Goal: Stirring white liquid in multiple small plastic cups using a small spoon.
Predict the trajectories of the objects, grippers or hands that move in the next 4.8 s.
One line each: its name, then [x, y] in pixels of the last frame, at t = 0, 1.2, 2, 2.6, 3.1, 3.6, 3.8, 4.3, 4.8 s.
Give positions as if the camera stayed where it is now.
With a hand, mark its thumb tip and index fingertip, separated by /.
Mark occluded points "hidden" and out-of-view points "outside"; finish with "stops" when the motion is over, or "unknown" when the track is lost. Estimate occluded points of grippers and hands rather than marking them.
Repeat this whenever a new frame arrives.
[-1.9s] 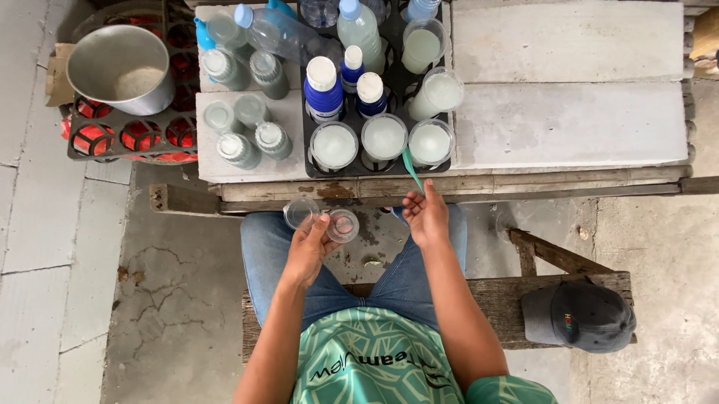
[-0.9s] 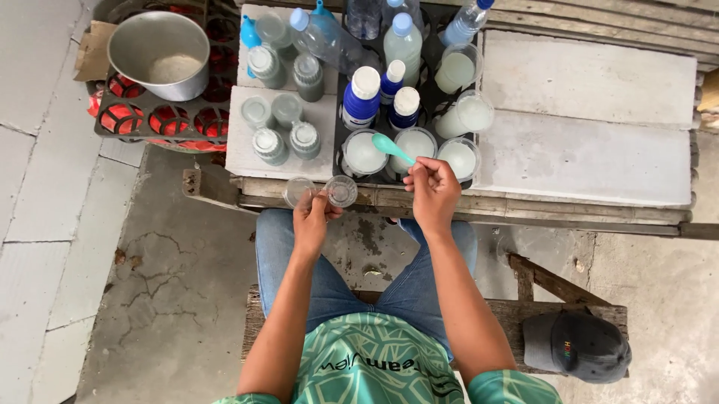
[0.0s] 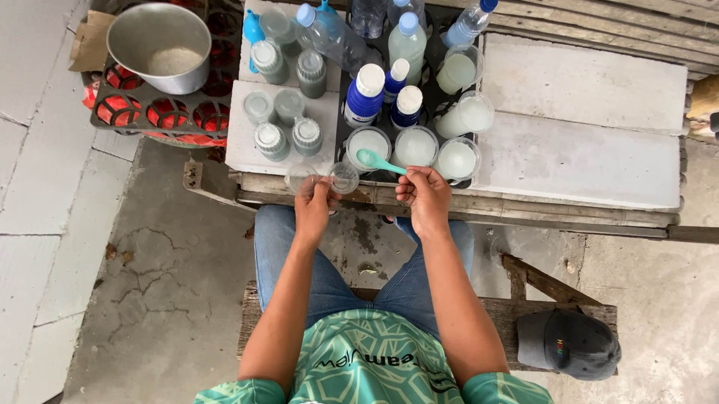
teal plastic spoon: [381, 164] [399, 147] [381, 164] [370, 169] [379, 164] [377, 165] [378, 167] [365, 172] [383, 159]
left hand: [325, 178]/[336, 184] [328, 178]/[339, 187] [327, 179]/[339, 188] [328, 179]/[338, 188] [323, 181]/[332, 189] [328, 180]/[324, 180] stops
right hand: [408, 172]/[407, 169] [421, 164]/[420, 157] [411, 171]/[409, 168] [391, 184]/[386, 178] [405, 172]/[403, 168] [406, 169]/[404, 166] [408, 171]/[406, 168] [389, 183]/[388, 176] [408, 176]/[406, 168]

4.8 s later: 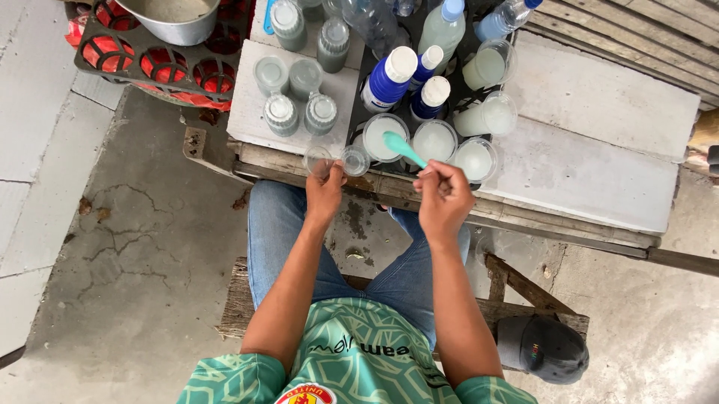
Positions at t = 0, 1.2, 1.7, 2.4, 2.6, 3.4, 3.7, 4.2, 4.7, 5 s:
teal plastic spoon: [406, 149] [394, 159] [375, 164] [402, 151] [394, 151] [378, 161] [406, 149] [403, 152] [379, 163] [399, 153]
left hand: [338, 161]/[328, 159] [336, 162]/[340, 163] stops
right hand: [429, 171]/[427, 162] [425, 169]/[423, 165] [388, 186]/[385, 178] [427, 163]/[426, 159] [423, 161]/[421, 157] [395, 182]/[390, 175] [432, 164]/[431, 159] [434, 164]/[433, 159] [400, 180]/[397, 173] [420, 173]/[419, 166]

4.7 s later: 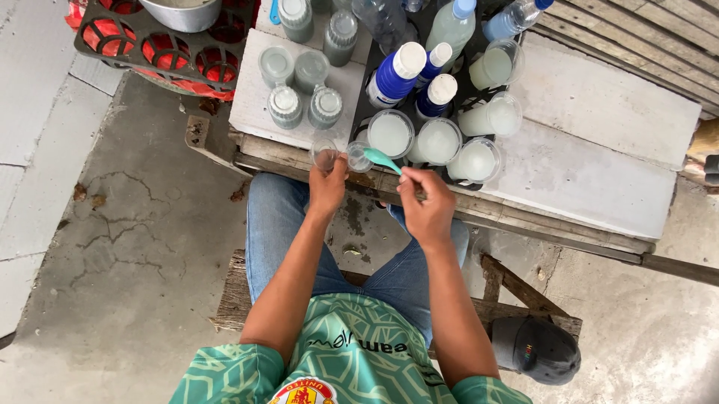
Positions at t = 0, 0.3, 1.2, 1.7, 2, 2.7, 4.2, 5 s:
teal plastic spoon: [384, 160] [405, 150] [393, 159] [398, 154] [411, 148] [394, 156] [389, 161] [413, 158]
right hand: [405, 178]/[403, 171] [426, 172]/[425, 165] [421, 171]/[420, 167] [422, 173]/[421, 166] [436, 164]/[435, 158] [423, 167]/[422, 163] [410, 179]/[409, 172] [436, 178]/[435, 172]

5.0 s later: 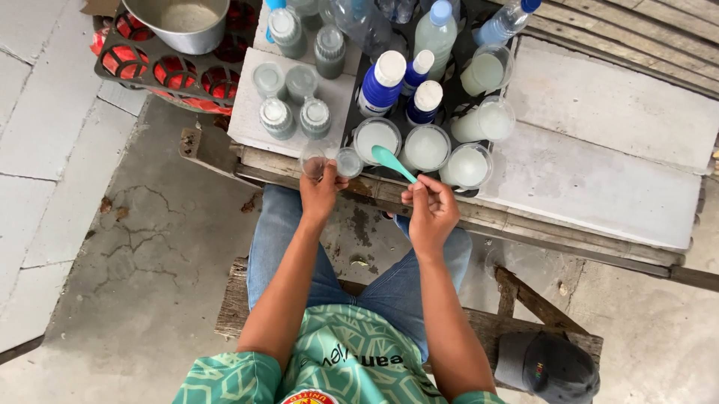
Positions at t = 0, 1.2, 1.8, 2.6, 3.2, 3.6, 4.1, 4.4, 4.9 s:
teal plastic spoon: [394, 164] [420, 194] [411, 205] [387, 160] [384, 158] [371, 166] [383, 173] [384, 170] [370, 171]
left hand: [331, 162]/[337, 168] [323, 162]/[323, 164] [330, 163]/[332, 167] stops
right hand: [418, 183]/[417, 177] [446, 213]/[445, 209] [434, 227]/[434, 221] [410, 171]/[409, 166] [414, 172]/[413, 167] [397, 180]/[396, 175] [404, 190]/[403, 183] [408, 186]/[405, 178] [390, 191]/[389, 183]

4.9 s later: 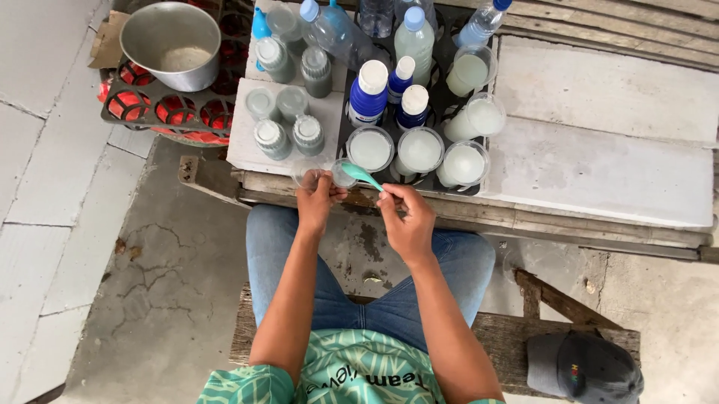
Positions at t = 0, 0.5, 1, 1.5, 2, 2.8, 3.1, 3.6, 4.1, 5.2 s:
teal plastic spoon: [363, 176] [384, 160] [381, 157] [382, 158] [377, 165] [378, 160] [374, 163] [365, 166] [374, 160] [376, 158]
right hand: [385, 194]/[384, 186] [406, 178]/[407, 172] [406, 172]/[405, 167] [410, 170]/[409, 167] [408, 174]/[407, 170] [399, 178]/[398, 171] [398, 174]/[398, 170] [388, 182]/[387, 176] [399, 172]/[397, 168] [399, 171]/[398, 165]

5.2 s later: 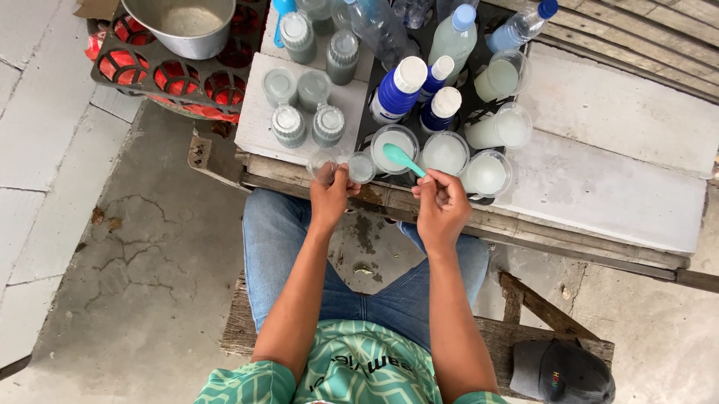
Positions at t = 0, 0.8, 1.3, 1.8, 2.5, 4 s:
teal plastic spoon: [406, 160] [389, 168] [405, 157] [398, 158] [388, 169] [404, 164]
right hand: [429, 177]/[428, 171] [415, 186]/[414, 180] [431, 174]/[429, 168] [427, 172]/[426, 167] [411, 191]/[410, 183] [429, 179]/[427, 174]

